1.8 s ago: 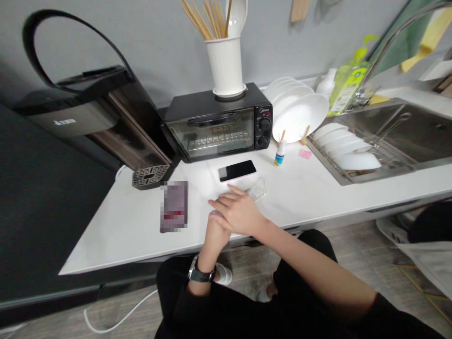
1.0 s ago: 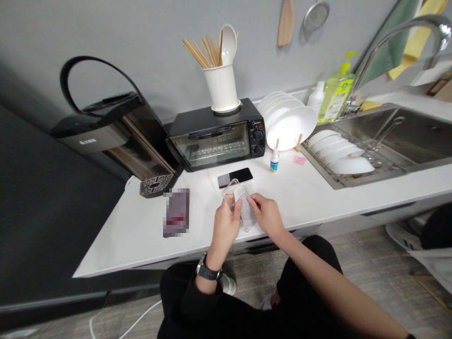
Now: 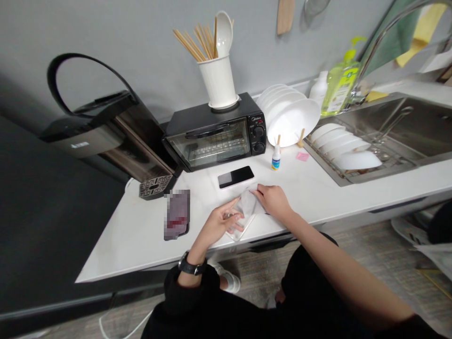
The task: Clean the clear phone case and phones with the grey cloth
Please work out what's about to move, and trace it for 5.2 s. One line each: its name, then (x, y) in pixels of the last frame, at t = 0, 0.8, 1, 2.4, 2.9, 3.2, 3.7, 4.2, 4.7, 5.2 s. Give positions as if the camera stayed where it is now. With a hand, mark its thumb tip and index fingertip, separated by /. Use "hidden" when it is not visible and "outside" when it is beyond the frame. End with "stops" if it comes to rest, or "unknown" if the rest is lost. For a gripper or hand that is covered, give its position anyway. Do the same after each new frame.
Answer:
clear phone case: (240, 217) (240, 211) (242, 212) (239, 200) (240, 202) (238, 201) (240, 202) (241, 207) (239, 207) (243, 207)
grey cloth: (249, 200) (252, 197) (250, 199) (258, 196) (260, 192) (260, 200) (262, 195) (259, 200) (247, 200) (251, 197)
left hand: (243, 214)/(238, 199) (237, 209)/(235, 200) (238, 210)/(236, 200) (238, 209)/(241, 214) (238, 210)/(241, 215) (236, 209)/(238, 213) (237, 211)/(240, 217) (239, 212)/(243, 218) (237, 212)/(238, 224) (236, 211)/(243, 218)
right hand: (254, 192)/(254, 198) (254, 190)/(257, 198) (254, 188)/(258, 198) (258, 185)/(255, 184) (259, 184)/(263, 195) (258, 183)/(264, 197) (259, 183)/(265, 198) (258, 186)/(249, 168) (243, 194)/(241, 185) (243, 196)/(242, 198)

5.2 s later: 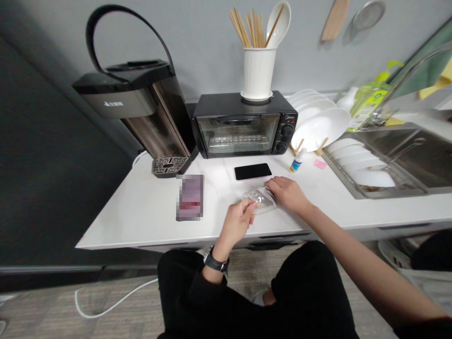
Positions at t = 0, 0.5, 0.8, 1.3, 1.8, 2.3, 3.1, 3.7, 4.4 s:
clear phone case: (258, 201) (260, 201) (259, 203) (264, 200) (272, 214) (263, 205) (267, 199) (280, 207) (269, 209)
grey cloth: (270, 192) (260, 207) (266, 211) (273, 206) (280, 192) (279, 189) (281, 195) (277, 190) (274, 192)
left hand: (254, 203)/(258, 211) (260, 211)/(261, 220) (261, 214)/(262, 224) (265, 208)/(264, 220) (277, 213)/(273, 208) (258, 208)/(253, 200) (257, 200)/(259, 195) (272, 195)/(268, 196) (264, 190)/(264, 182)
right hand: (263, 189)/(260, 191) (264, 194)/(262, 196) (268, 198)/(269, 200) (274, 194)/(275, 202) (285, 185)/(276, 194) (280, 186)/(283, 195) (286, 192)/(276, 181) (279, 182)/(277, 171) (271, 192)/(271, 190)

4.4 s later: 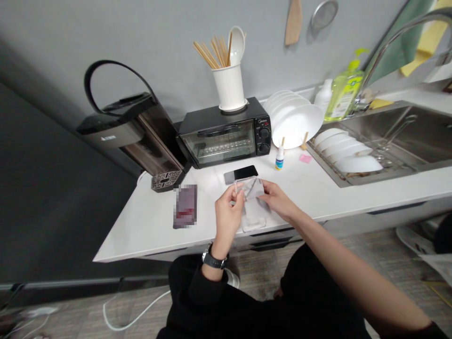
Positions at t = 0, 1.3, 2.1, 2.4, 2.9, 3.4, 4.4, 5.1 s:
clear phone case: (251, 209) (255, 188) (249, 204) (256, 198) (251, 200) (257, 200) (259, 204) (261, 203)
grey cloth: (254, 192) (273, 184) (252, 205) (248, 209) (255, 202) (244, 210) (256, 210) (249, 213)
left hand: (243, 192)/(245, 185) (238, 197)/(240, 185) (251, 217)/(230, 183) (252, 217)/(231, 184) (254, 219)/(233, 183) (252, 218)/(234, 184) (256, 222)/(238, 187) (251, 220)/(237, 186)
right hand: (251, 193)/(252, 191) (283, 175)/(278, 172) (246, 219)/(248, 196) (244, 227)/(241, 201) (250, 219)/(251, 192) (244, 234)/(240, 203) (254, 240)/(251, 206) (246, 246)/(244, 210)

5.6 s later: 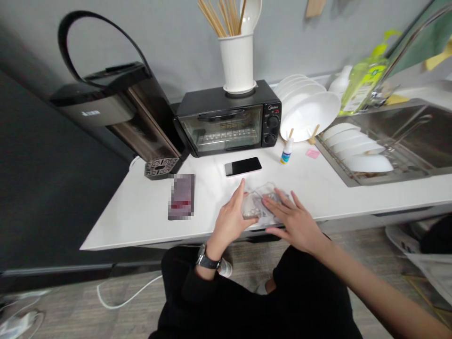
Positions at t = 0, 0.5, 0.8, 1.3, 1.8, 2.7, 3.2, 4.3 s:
grey cloth: (263, 205) (271, 192) (259, 200) (259, 205) (261, 198) (262, 194) (255, 200) (253, 204)
right hand: (259, 227)/(256, 198) (261, 213)/(265, 187) (254, 228)/(254, 198) (256, 231)/(256, 198) (258, 219)/(260, 194) (255, 216)/(261, 190) (250, 225)/(253, 196) (246, 243)/(242, 211)

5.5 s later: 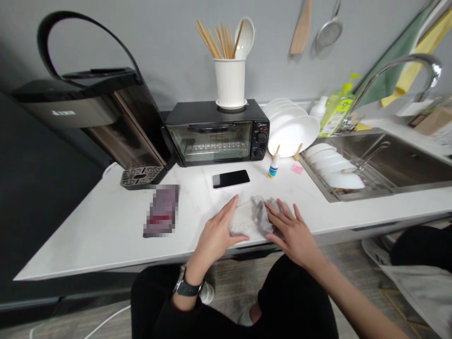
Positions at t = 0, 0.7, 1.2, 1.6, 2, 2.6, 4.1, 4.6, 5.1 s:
grey cloth: (265, 216) (252, 211) (258, 212) (248, 222) (246, 223) (262, 213) (267, 207) (273, 202) (239, 216)
left hand: (244, 237)/(236, 196) (240, 235)/(238, 197) (238, 238)/(235, 196) (235, 236)/(236, 197) (242, 236)/(237, 196) (242, 236)/(238, 196) (221, 209)/(218, 201) (240, 219)/(229, 194) (239, 232)/(230, 194)
right hand: (262, 235)/(261, 213) (243, 236)/(250, 202) (250, 234)/(252, 203) (248, 246)/(246, 215) (243, 260)/(240, 224) (254, 232)/(255, 207) (277, 207)/(269, 203) (275, 208)/(270, 200) (233, 253)/(231, 218)

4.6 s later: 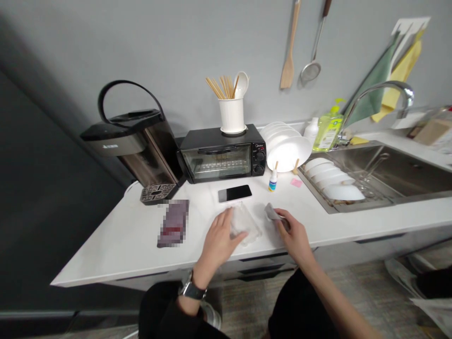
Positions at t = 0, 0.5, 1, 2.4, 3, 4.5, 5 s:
clear phone case: (245, 223) (244, 225) (239, 232) (248, 227) (248, 228) (244, 193) (244, 193)
grey cloth: (273, 214) (242, 227) (240, 230) (240, 232) (234, 236) (256, 207) (268, 218)
pink phone with black screen: (234, 193) (234, 193) (234, 193) (234, 193) (234, 193) (228, 217) (250, 225)
left hand: (244, 231)/(234, 207) (243, 244)/(234, 207) (232, 232)/(232, 203) (243, 248)/(233, 204) (241, 246)/(238, 209) (231, 218)/(233, 216) (250, 241)/(245, 212)
right hand: (275, 219)/(271, 213) (237, 262)/(235, 230) (233, 259)/(235, 233) (232, 265)/(235, 232) (230, 250)/(232, 249) (261, 206)/(252, 200) (265, 217)/(261, 209)

